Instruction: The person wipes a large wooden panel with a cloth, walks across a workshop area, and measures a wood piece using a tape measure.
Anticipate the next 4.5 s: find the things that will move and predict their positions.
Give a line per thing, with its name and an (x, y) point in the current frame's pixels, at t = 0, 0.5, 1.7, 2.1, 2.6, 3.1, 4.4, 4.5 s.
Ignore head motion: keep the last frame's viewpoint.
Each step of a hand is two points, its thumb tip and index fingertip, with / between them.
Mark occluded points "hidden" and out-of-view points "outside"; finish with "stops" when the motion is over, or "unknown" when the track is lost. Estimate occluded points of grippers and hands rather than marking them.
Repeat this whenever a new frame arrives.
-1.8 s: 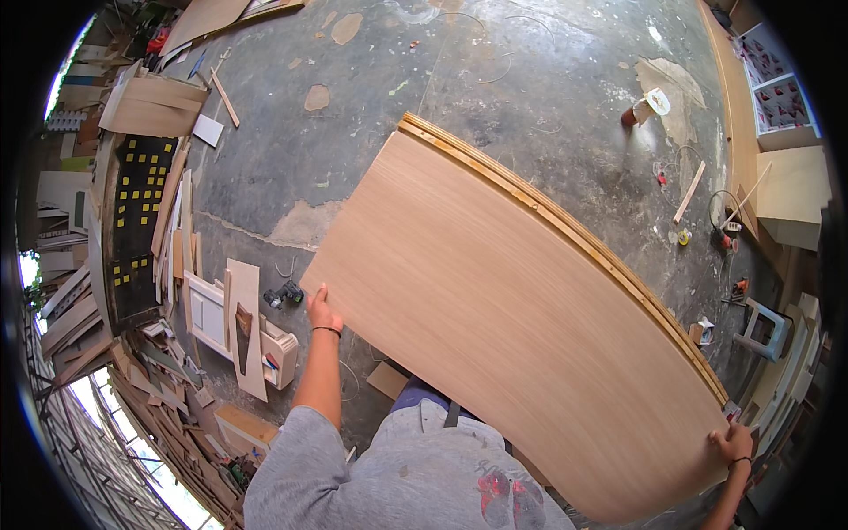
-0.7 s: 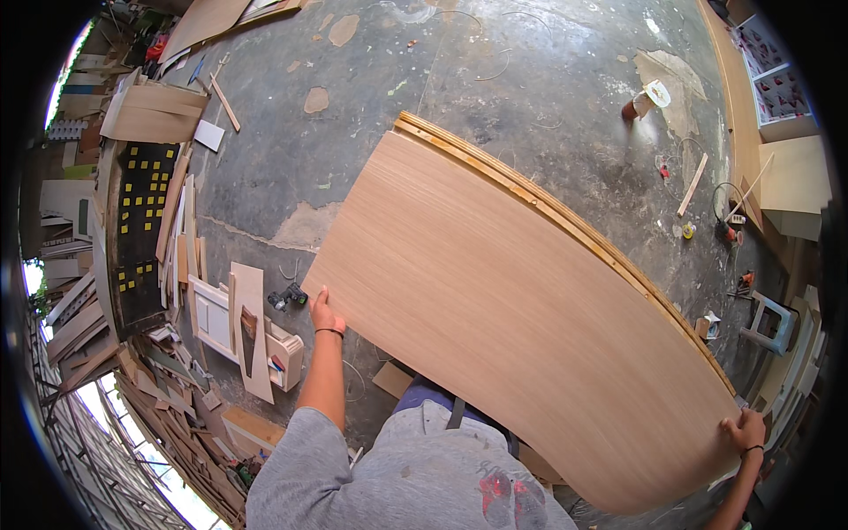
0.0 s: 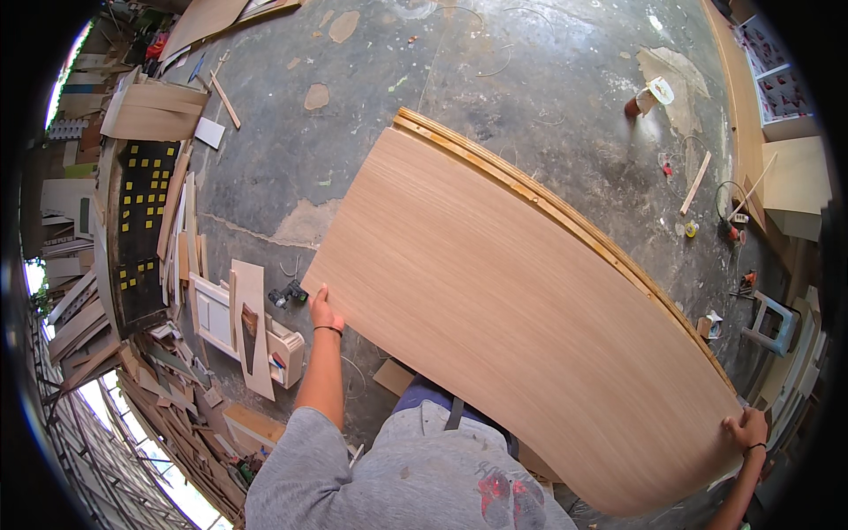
large light wood veneer panel: (522, 321) (522, 321) (533, 325) (529, 323) (527, 323) (543, 326) (553, 340) (555, 342)
left hand: (325, 285)/(321, 278) (323, 284)/(325, 277) (307, 284)/(314, 279) (306, 287)/(313, 281) (308, 286)/(313, 280) (300, 285)/(307, 280) (288, 280)/(298, 276) (291, 282)/(301, 280)
right hand: (730, 423)/(745, 423) (727, 423)/(742, 424) (714, 403)/(728, 405) (713, 399)/(727, 399) (710, 403)/(724, 402) (704, 394)/(719, 399) (690, 382)/(702, 387) (689, 380)/(701, 385)

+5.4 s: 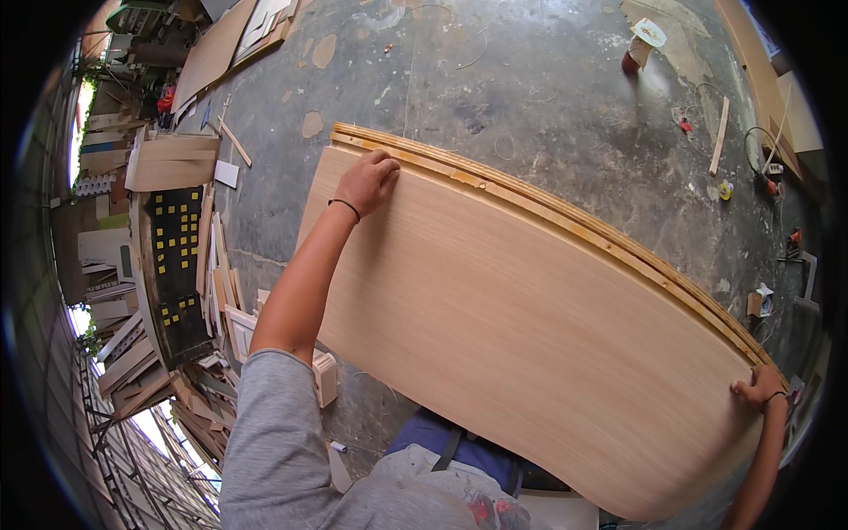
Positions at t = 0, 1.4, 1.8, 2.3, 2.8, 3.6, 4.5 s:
large light wood veneer panel: (519, 325) (556, 353) (579, 369) (613, 376) (627, 398) (677, 420) (700, 423)
left hand: (394, 172)/(396, 166) (452, 358)/(444, 353) (568, 491)/(561, 461) (631, 480)/(636, 469) (647, 474)/(655, 466) (629, 493)/(633, 480) (624, 489)/(624, 477)
right hand: (738, 388)/(753, 387) (728, 381)/(744, 380) (721, 361)/(737, 351) (721, 343)/(736, 318) (714, 341)/(723, 321) (757, 392)/(756, 375) (768, 407)/(775, 394)

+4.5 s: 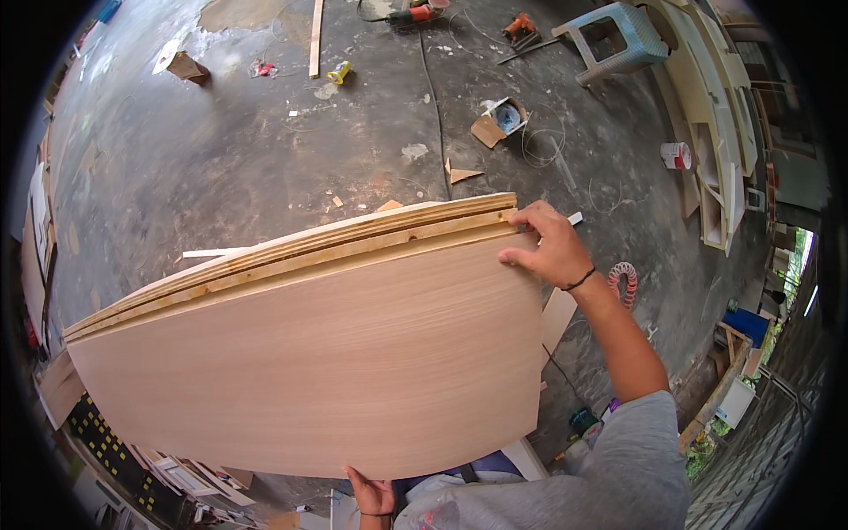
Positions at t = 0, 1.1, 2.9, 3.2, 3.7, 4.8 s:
large light wood veneer panel: (318, 378) (315, 374) (281, 376) (312, 363) (318, 364) (235, 328)
left hand: (344, 468)/(357, 449) (343, 467)/(355, 448) (237, 313)/(228, 297) (239, 293)/(232, 283) (232, 303)/(228, 292) (196, 292)/(190, 283)
right hand: (506, 255)/(515, 222) (517, 243)/(512, 233) (522, 225)/(520, 221) (522, 226)/(521, 221) (505, 227)/(508, 208) (328, 275)/(353, 241)

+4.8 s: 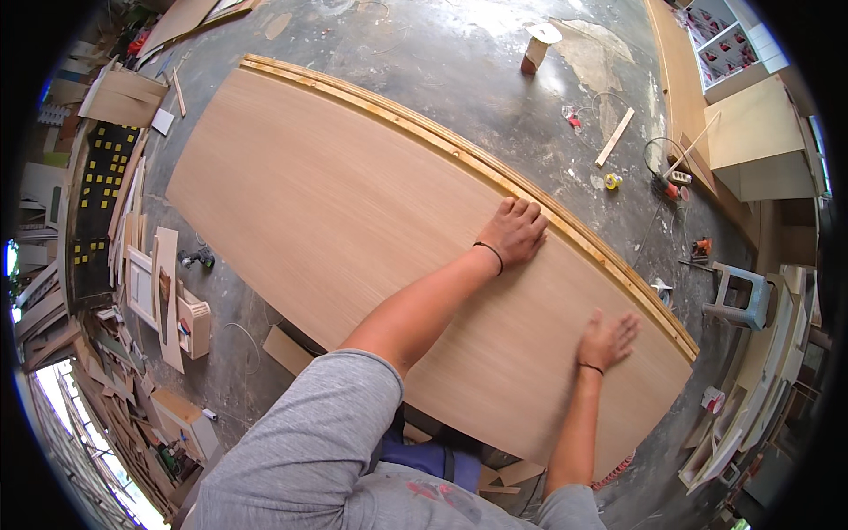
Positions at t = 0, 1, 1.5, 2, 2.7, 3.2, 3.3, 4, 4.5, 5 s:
large light wood veneer panel: (413, 258) (392, 210) (392, 210) (392, 210) (384, 188) (369, 183) (368, 179) (391, 246) stops
left hand: (543, 235)/(538, 222) (237, 174)/(221, 165) (215, 153)/(205, 154) (210, 152)/(206, 157) (203, 166)/(209, 168) (202, 166)/(206, 169) (202, 164)/(207, 166) (198, 180)/(212, 169) (194, 187)/(211, 173) (196, 185)/(205, 178)
right hand: (597, 315)/(630, 313) (573, 289)/(608, 283) (337, 189)/(371, 158) (239, 101)/(258, 71) (202, 184)/(203, 162) (215, 177)/(217, 157) (229, 139)/(238, 114) (222, 158)/(235, 131) (230, 130)/(246, 107) (243, 100)/(262, 79)

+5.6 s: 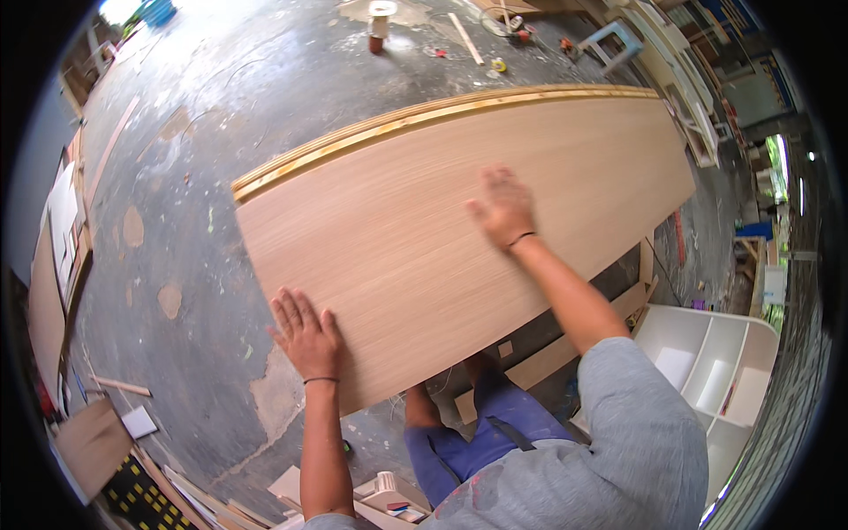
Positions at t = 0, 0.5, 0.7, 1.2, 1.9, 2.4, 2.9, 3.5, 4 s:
left hand: (323, 312)/(293, 291) (290, 320)/(260, 300) (281, 319)/(252, 299) (377, 262)/(350, 229) (388, 273)/(357, 237) (383, 267)/(352, 232) unknown
right hand: (472, 202)/(488, 170) (502, 227)/(511, 191) (599, 192)/(618, 185) (589, 167)/(606, 156) (543, 129)/(569, 121) (573, 140)/(597, 134) (552, 240)/(567, 222) (468, 379)/(475, 370) (481, 386)/(484, 376)

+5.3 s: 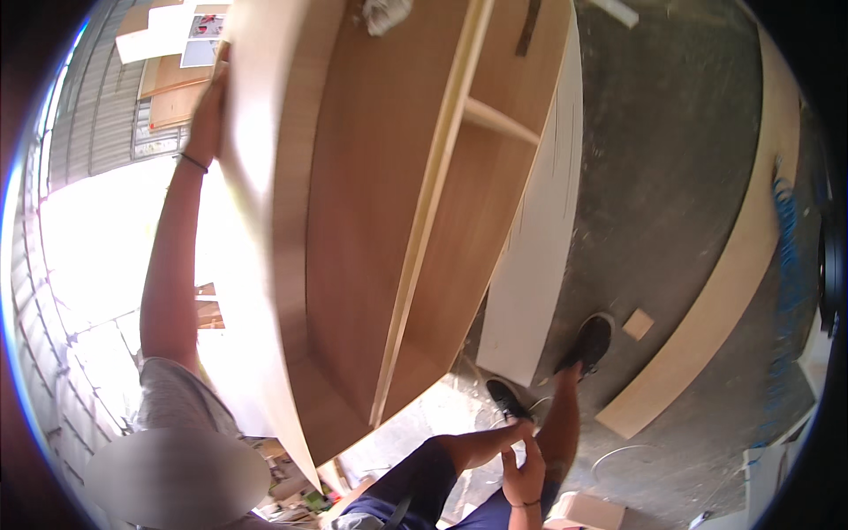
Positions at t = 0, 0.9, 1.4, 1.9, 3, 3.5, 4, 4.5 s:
left hand: (225, 70)/(232, 51) (303, 204)/(297, 169) (301, 201)/(297, 172) (295, 180)/(283, 156) (423, 226)/(451, 195) (361, 406)/(365, 389) (419, 503)/(428, 494) outside
right hand: (503, 448)/(523, 428) (306, 6)/outside (292, 79)/(298, 36) (347, 248)/(354, 189) (429, 476)/(435, 469) outside outside/(672, 519) (483, 510)/(484, 486)

